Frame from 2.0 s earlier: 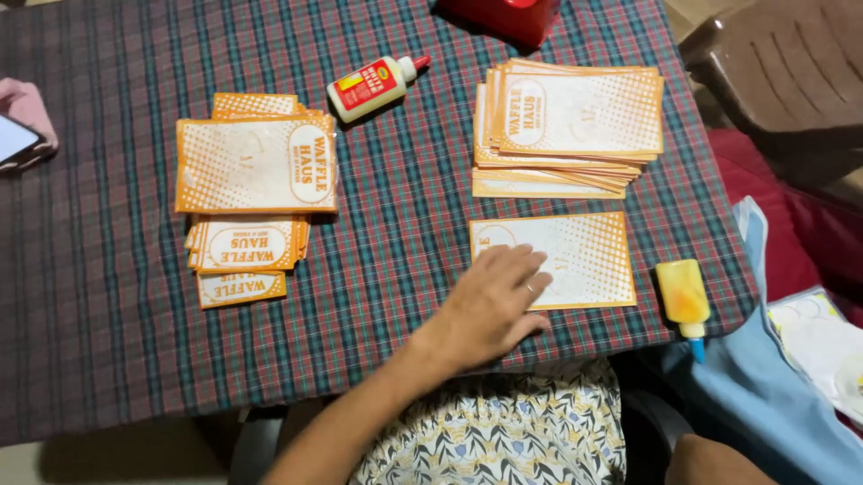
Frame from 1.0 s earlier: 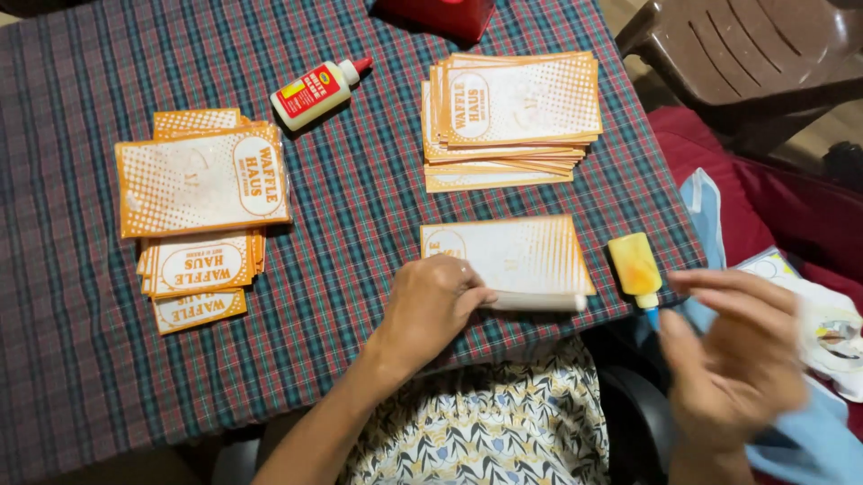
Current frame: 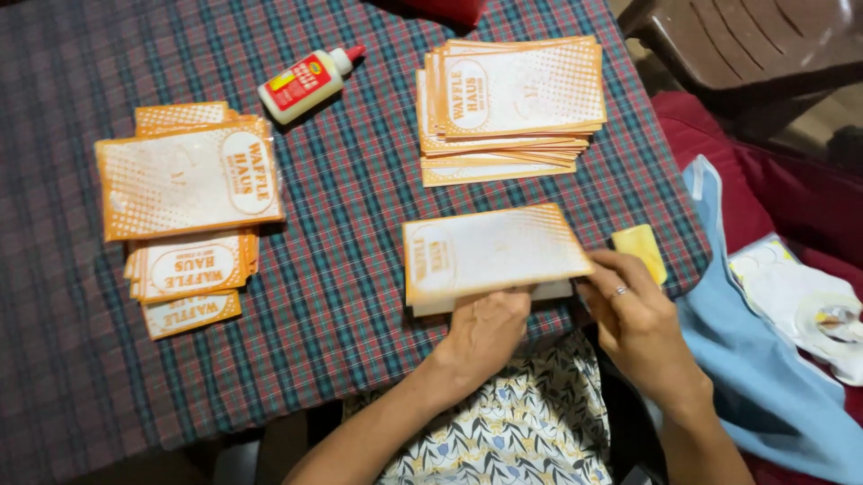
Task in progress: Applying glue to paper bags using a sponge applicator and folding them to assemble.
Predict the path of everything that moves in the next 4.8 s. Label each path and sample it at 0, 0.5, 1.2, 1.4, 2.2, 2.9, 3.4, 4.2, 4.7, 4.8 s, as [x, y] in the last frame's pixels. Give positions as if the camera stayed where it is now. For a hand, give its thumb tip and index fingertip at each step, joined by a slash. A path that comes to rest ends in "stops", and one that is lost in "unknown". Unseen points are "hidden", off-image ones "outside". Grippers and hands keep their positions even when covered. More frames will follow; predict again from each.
yellow glue bottle with blue tip: [641, 253] [641, 253] [641, 253] [641, 253] [614, 209] [610, 217] [643, 275] [517, 304] [573, 283] [627, 260]
orange and white Waffle Haus paper bag: [494, 257] [488, 258] [484, 260] [482, 259] [475, 218] [484, 256] stops
left hand: [510, 308]/[516, 290] [534, 288]/[531, 288] [556, 311]/[543, 246] [547, 311]/[538, 240] [554, 280]/[543, 203] [548, 328]/[518, 262] [551, 304]/[515, 266] [515, 256]/[522, 241] [517, 266]/[532, 260] [521, 307]/[530, 305]
right hand: [584, 285]/[573, 266] [572, 295]/[572, 286] [570, 284]/[567, 277] [571, 308]/[572, 283] [613, 217]/[634, 193] [610, 224]/[627, 207] [643, 284]/[656, 261] [510, 313]/[519, 292] [567, 286]/[584, 253] [630, 256]/[653, 230]

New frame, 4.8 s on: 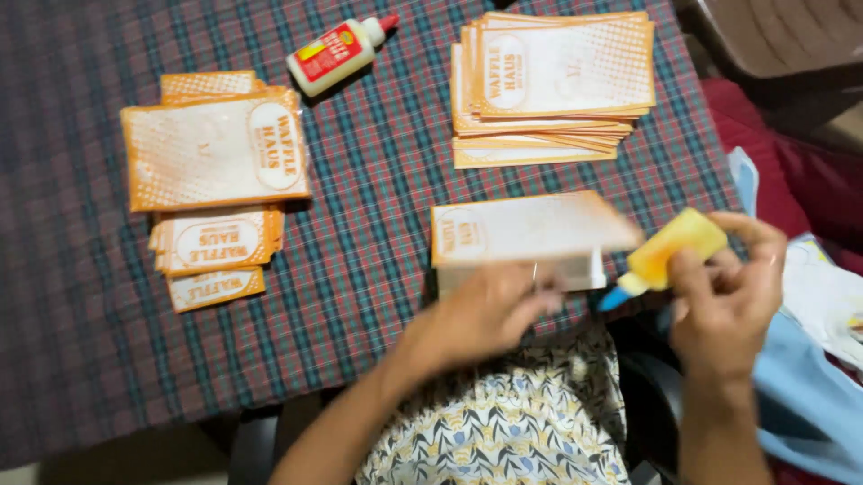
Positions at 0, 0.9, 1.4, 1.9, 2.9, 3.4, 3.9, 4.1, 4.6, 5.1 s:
orange and white Waffle Haus paper bag: [523, 238] [520, 240] [520, 241] [520, 241] [515, 246] [521, 250] [503, 308] [399, 253] [353, 265] [353, 265]
orange and white Waffle Haus paper bag: [566, 67] [566, 67] [566, 67] [566, 67] [566, 67] [566, 67] [551, 112] [544, 170] [522, 245] [528, 242]
left hand: [559, 297]/[566, 295] [477, 296]/[486, 282] [477, 304]/[485, 281] [475, 302]/[481, 286] [537, 240]/[556, 194] [529, 272]/[493, 202] [473, 319]/[495, 289] [366, 267]/[359, 224] [503, 301]/[502, 272] [529, 298]/[528, 264]
right hand: [680, 249]/[707, 222] [603, 295]/[592, 280] [605, 295]/[590, 283] [599, 285]/[593, 281] [598, 290]/[586, 199] [588, 194]/[594, 146] [625, 152]/[580, 128] [623, 208]/[569, 187] [596, 277]/[577, 248] [644, 279]/[633, 244]

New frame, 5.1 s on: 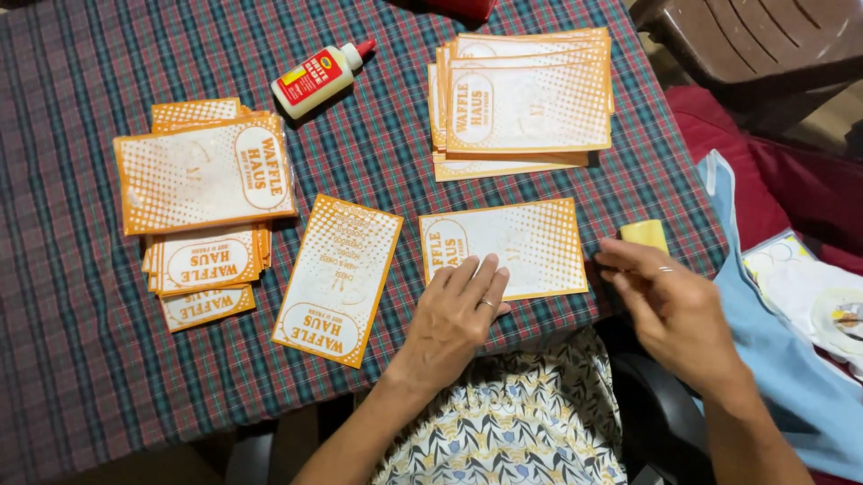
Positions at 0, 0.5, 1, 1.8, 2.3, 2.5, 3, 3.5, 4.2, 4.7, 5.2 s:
yellow glue bottle with blue tip: [645, 238] [645, 238] [645, 238] [651, 215] [629, 199] [630, 201] [647, 268] [537, 311] [636, 261] stops
orange and white Waffle Haus paper bag: [504, 251] [502, 244] [508, 251] [501, 230] [501, 232] [501, 231] [501, 233] [499, 249] stops
left hand: [509, 305]/[504, 271] [509, 283]/[491, 284] [576, 313]/[546, 307] [554, 268]/[532, 228] [565, 284]/[529, 247] [565, 284]/[531, 228] [564, 284]/[532, 211] [528, 240]/[537, 228] [522, 304]/[525, 305] [476, 303]/[484, 294] [460, 300]/[481, 286]
right hand: [615, 281]/[602, 248] [641, 269]/[630, 269] [592, 289]/[564, 271] [643, 225]/[672, 198] [619, 203]/[647, 187] [621, 206]/[648, 190] [637, 276]/[652, 262] [536, 304]/[546, 282] [653, 241]/[679, 214] [604, 287]/[587, 279] [580, 299]/[562, 282]

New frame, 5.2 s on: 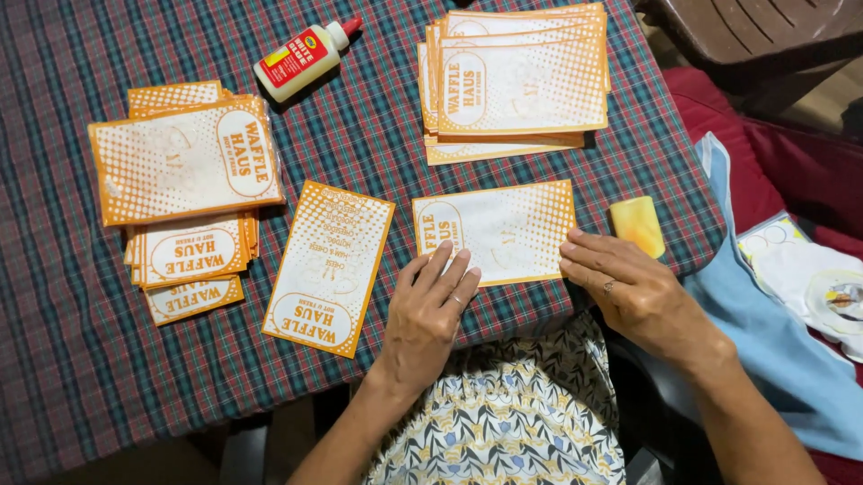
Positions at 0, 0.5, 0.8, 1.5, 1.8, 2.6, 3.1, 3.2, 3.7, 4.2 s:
yellow glue bottle with blue tip: [638, 226] [638, 226] [638, 226] [638, 226] [638, 226] [638, 226] [638, 226] [638, 226] [638, 226] [679, 192]
orange and white Waffle Haus paper bag: [495, 234] [499, 235] [495, 236] [499, 237] [515, 309] [328, 267] stops
orange and white Waffle Haus paper bag: [522, 86] [522, 86] [522, 86] [522, 86] [519, 93] [508, 226] [510, 225] [510, 224] [509, 225] [506, 205]
left hand: [455, 286]/[476, 270] [483, 290]/[480, 271] [526, 244]/[538, 208] [506, 269]/[491, 230] [490, 338]/[522, 285] [493, 278]/[496, 249] [485, 246]/[487, 244] [483, 237]/[481, 239] [533, 248]/[540, 253] [552, 231]/[533, 200]
right hand: [578, 281]/[559, 265] [575, 275]/[557, 195] [576, 279]/[555, 187] [556, 212]/[558, 145] [585, 137]/[537, 106] [597, 270]/[584, 223] [638, 240]/[613, 241] [624, 263]/[585, 253] [635, 230]/[641, 180] [661, 206]/[684, 180]

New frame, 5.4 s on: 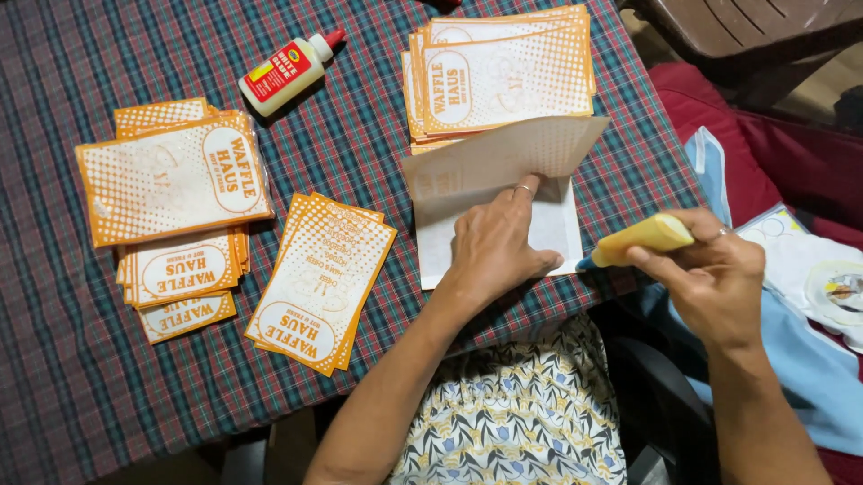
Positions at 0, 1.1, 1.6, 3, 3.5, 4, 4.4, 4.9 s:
yellow glue bottle with blue tip: [639, 241] [439, 284] [596, 234] hidden hidden [606, 240] stops
orange and white Waffle Haus paper bag: [496, 205] [497, 212] [495, 231] [499, 229] [494, 231] [495, 231] [513, 286] [320, 277]
orange and white Waffle Haus paper bag: [507, 81] [507, 81] [507, 81] [507, 81] [507, 81] [507, 81] [508, 81] [495, 206]
left hand: [562, 263]/[532, 184] [521, 204]/[534, 193] [495, 296]/[499, 293] [457, 287]/[466, 269] [498, 234]/[506, 186] [435, 223]/[402, 198] [524, 325]/[530, 259] [305, 281]/[257, 242]
right hand: [631, 251]/[649, 233] [470, 284]/[479, 259] [630, 230]/[641, 192] [574, 268]/[555, 186] [578, 273]/[554, 182] [572, 278]/[552, 183] [555, 130]/[532, 82] [557, 250]/[519, 233]

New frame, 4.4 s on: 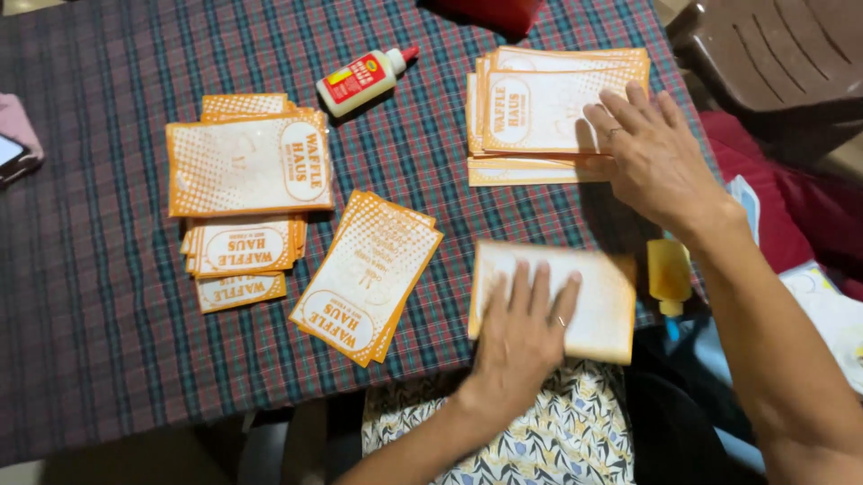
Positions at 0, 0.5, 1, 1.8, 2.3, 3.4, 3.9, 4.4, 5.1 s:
yellow glue bottle with blue tip: [669, 273] [669, 273] [669, 273] [669, 273] [669, 273] [689, 262] [695, 218] [691, 192] [697, 268]
orange and white Waffle Haus paper bag: [553, 302] [371, 270] [361, 275] stops
orange and white Waffle Haus paper bag: [566, 110] [544, 224] [542, 245] [541, 243] [542, 247] [533, 224] [535, 242] [538, 237] [539, 234]
left hand: [559, 340]/[575, 276] [357, 272]/[321, 229] [511, 278]/[521, 269] [532, 276]/[520, 273] [522, 253]/[511, 256] [587, 259]/[582, 212] [593, 263]/[555, 272] [599, 273]/[576, 220] [590, 271]/[558, 256]
right hand: [607, 161]/[591, 114] [601, 272]/[566, 251] [633, 286]/[621, 255] [663, 277]/[651, 267] [657, 300]/[632, 288] [659, 266]/[670, 236] [667, 228]/[702, 210] [656, 200]/[687, 189] [670, 279]/[690, 262]

